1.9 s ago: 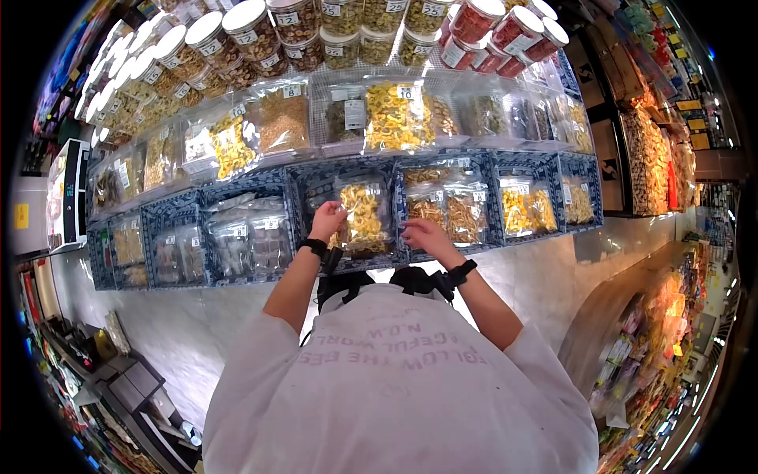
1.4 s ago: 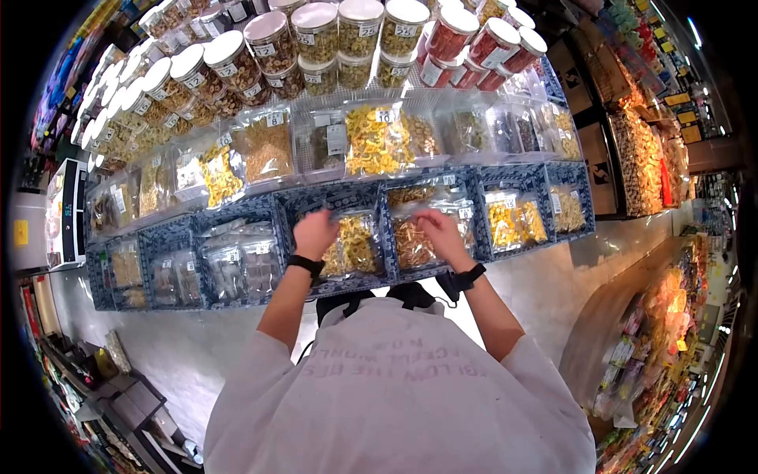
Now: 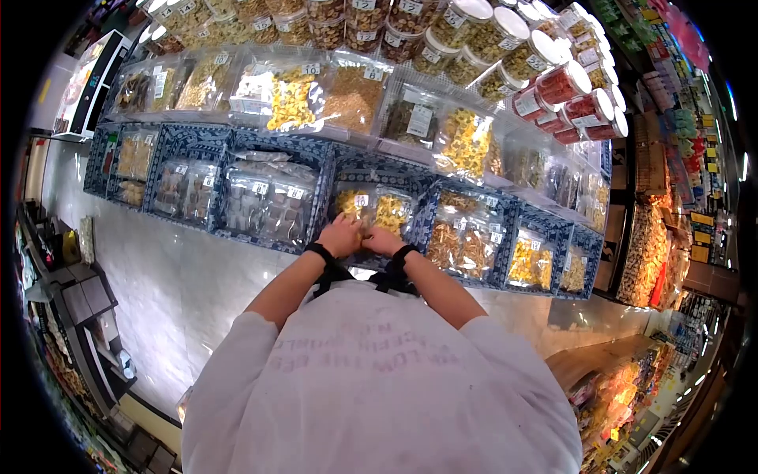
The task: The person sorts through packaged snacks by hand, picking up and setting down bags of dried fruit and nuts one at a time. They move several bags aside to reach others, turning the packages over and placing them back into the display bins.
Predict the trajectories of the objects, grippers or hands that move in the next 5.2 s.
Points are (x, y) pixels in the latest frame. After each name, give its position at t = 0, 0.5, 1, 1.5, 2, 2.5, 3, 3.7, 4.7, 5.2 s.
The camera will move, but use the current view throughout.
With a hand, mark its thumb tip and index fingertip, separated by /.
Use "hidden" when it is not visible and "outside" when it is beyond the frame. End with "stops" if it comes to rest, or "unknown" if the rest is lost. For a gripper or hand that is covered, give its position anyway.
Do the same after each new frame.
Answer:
bag of yellow dried flowers: (392, 213) (394, 229) (394, 229) (394, 229) hidden hidden hidden hidden hidden hidden
bag of yellow dried flowers: (463, 143) (463, 143) (470, 146) (455, 185) (356, 209) (356, 218) (353, 210) (352, 217) stops
bag of yellow dried flowers: (476, 149) (476, 149) (475, 149) (470, 189) (400, 216) (388, 224) (390, 220) (395, 231) stops
left hand: (356, 239)/(359, 218) (385, 210)/(386, 195) (442, 173)/(439, 146) (430, 182)/(430, 171) (346, 202)/(347, 195) (351, 231)/(353, 204) (360, 248)/(364, 231) (356, 244)/(362, 228) (429, 284)/(426, 262) (429, 281)/(426, 266)
right hand: (363, 242)/(366, 239) (477, 184)/(472, 180) (479, 172)/(489, 158) (478, 219)/(492, 195) (415, 231)/(422, 228) (392, 234)/(397, 213) (377, 245)/(383, 227) (419, 252)/(415, 248) (482, 232)/(489, 208) (492, 243)/(499, 229)

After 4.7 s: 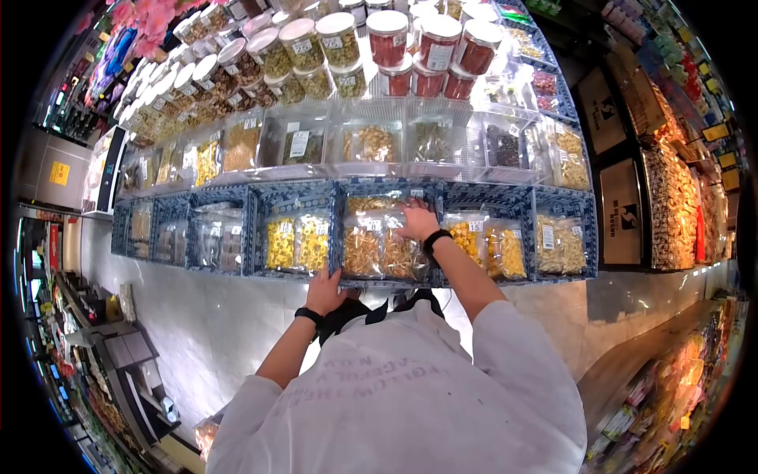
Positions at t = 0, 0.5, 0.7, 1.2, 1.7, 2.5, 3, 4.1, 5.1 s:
bag of tan dried strips: (400, 249) (400, 249) (402, 250) (400, 262) (367, 267) (291, 221) (248, 156) (250, 149) (250, 149)
bag of tan dried strips: (362, 248) (362, 248) (362, 248) (362, 248) (362, 248) (362, 248) (362, 248) (362, 248) (383, 241)
left hand: (345, 289)/(338, 268) (344, 286)/(341, 272) (340, 284)/(338, 269) (394, 273)/(390, 236) (358, 263)/(361, 261) (279, 235)/(264, 220) (239, 166)/(225, 149) (304, 233)/(308, 225) (341, 251)/(336, 235)
right hand: (399, 227)/(402, 200) (406, 236)/(410, 218) (411, 237)/(415, 224) (424, 249)/(431, 242) (397, 250)/(393, 245) (304, 233)/(317, 196) (253, 163)/(269, 139) (390, 236)/(396, 223) (385, 242)/(384, 235)

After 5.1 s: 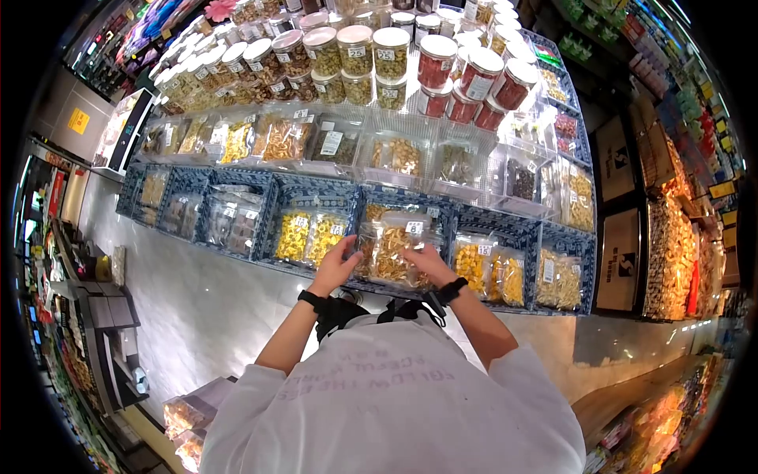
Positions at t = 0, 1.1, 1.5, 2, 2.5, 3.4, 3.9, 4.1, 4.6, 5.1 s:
bag of tan dried strips: (398, 249) (356, 147) stops
bag of tan dried strips: hidden (376, 254) (376, 254) (376, 254) (376, 254) (384, 252) (391, 251) (396, 248) (433, 169) (435, 157)
bag of tan dried strips: hidden (410, 265) (410, 265) (413, 266) (417, 259) (418, 254) (416, 254) (422, 250) (465, 225) (474, 264)
left hand: (359, 251)/(356, 235) (337, 205)/(340, 198) (367, 269)/(371, 268) (370, 273)/(374, 269) (373, 267)/(376, 263) (408, 252)/(412, 242) (378, 239)/(397, 238) (386, 236)/(401, 236) (427, 160)/(412, 150) (434, 151)/(411, 145)
right hand: (401, 250)/(399, 243) (416, 244)/(418, 237) (418, 250)/(425, 244) (412, 248)/(427, 225) (427, 238)/(438, 229) (455, 237)/(438, 236) (424, 257)/(422, 239) (431, 250)/(430, 235) (482, 227)/(482, 213) (490, 268)/(488, 258)

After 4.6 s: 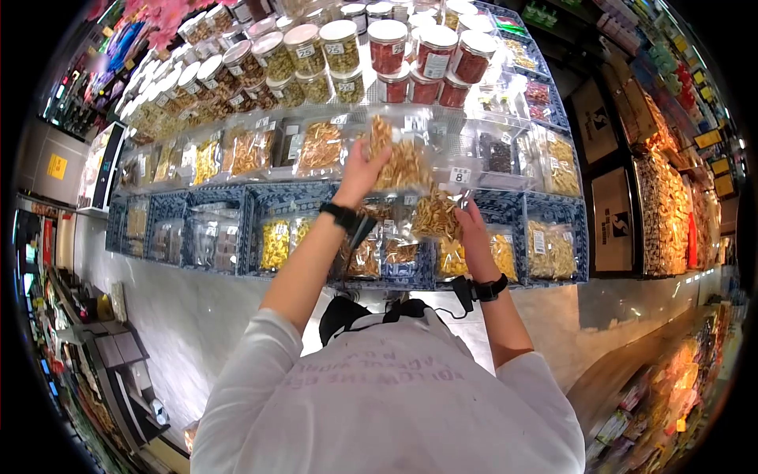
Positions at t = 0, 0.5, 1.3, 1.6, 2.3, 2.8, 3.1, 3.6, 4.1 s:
bag of tan dried strips: (438, 209) (457, 246) (333, 263) (293, 277) (357, 250) (415, 248) (470, 221) (476, 154) (473, 152)
bag of tan dried strips: (365, 254) (365, 254) (359, 255) (357, 255) (360, 258) (420, 256) (474, 229) (479, 157) hidden
left hand: (389, 148)/(374, 140) (398, 137)/(375, 135) (323, 276)/(325, 270) (288, 285)/(287, 277) (325, 249)/(333, 243) (406, 254)/(407, 241) (445, 231)/(444, 216) (379, 255)/(387, 251) (335, 258)/(344, 256)
right hand: (457, 208)/(455, 193) (474, 249)/(471, 238) (376, 239)/(378, 246) (371, 247)/(378, 250) (379, 234)/(381, 234) (436, 243)/(442, 224) (483, 225)/(485, 203) (481, 152)/(495, 146) (418, 198)/(418, 192)

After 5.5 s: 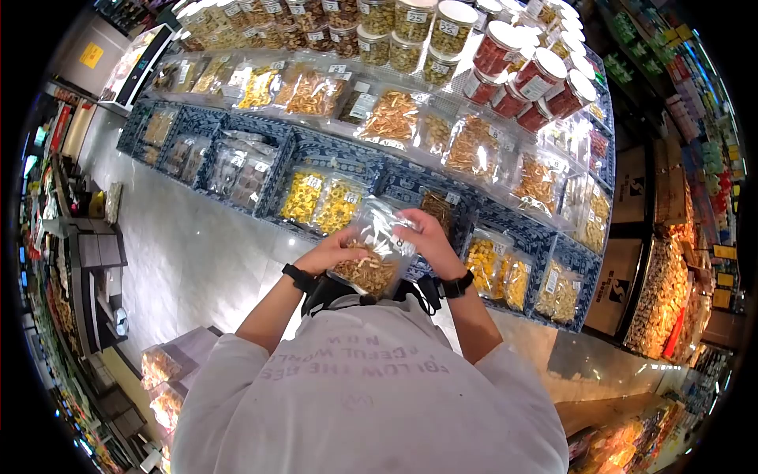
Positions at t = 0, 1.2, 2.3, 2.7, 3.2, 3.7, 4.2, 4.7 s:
bag of yellow dried flowers: (259, 87) (259, 87) (259, 87) (259, 87) (254, 137) (328, 203) (335, 203) (335, 203)
bag of tan dried strips: (372, 252) (281, 190) (256, 190) stops
left hand: (366, 253)/(373, 233) (262, 195)/(264, 177) (238, 178)/(242, 188) (238, 97)/(243, 102) (222, 151)/(225, 155) (303, 204)/(308, 201) (308, 217)/(312, 212) (316, 237)/(316, 219)
right hand: (397, 225)/(395, 216) (286, 197)/(296, 195) (395, 217)/(392, 213) (358, 202)/(355, 200) (304, 198)/(310, 189) (352, 217)/(357, 207) (414, 244)/(413, 243) (430, 222)/(444, 228)

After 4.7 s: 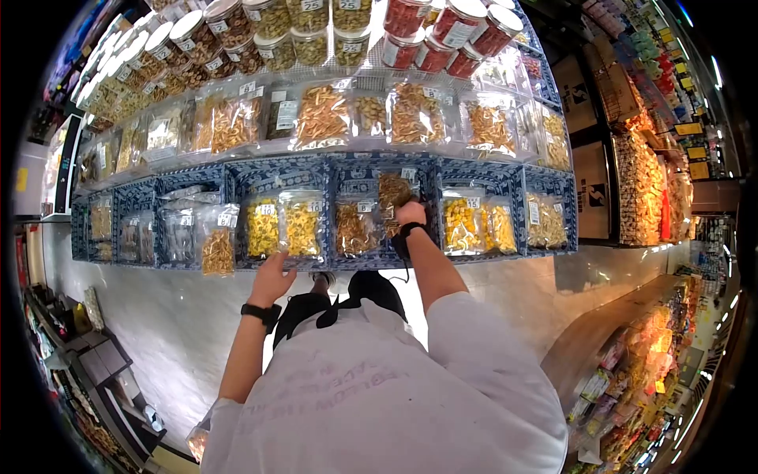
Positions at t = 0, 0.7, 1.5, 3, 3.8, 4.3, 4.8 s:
bag of tan dried strips: (396, 194) (336, 225) (306, 251) (451, 239) stops
bag of tan dried strips: (353, 228) (353, 228) (356, 224) (447, 245) (450, 244) hidden hidden
bag of tan dried strips: hidden (403, 209) (403, 209) (399, 212) (341, 222) (219, 239) (229, 237)
left hand: (292, 265)/(285, 247) (332, 229)/(330, 225) (296, 258)/(299, 261) (390, 201)/(379, 201) (322, 223)/(313, 205) (202, 242)/(197, 239) (208, 243)/(198, 227)
right hand: (395, 202)/(410, 202) (393, 221)/(386, 223) (364, 224)/(368, 224) (458, 246)/(475, 232) (466, 243)/(478, 233) (288, 212)/(285, 204) (227, 241)/(234, 236)

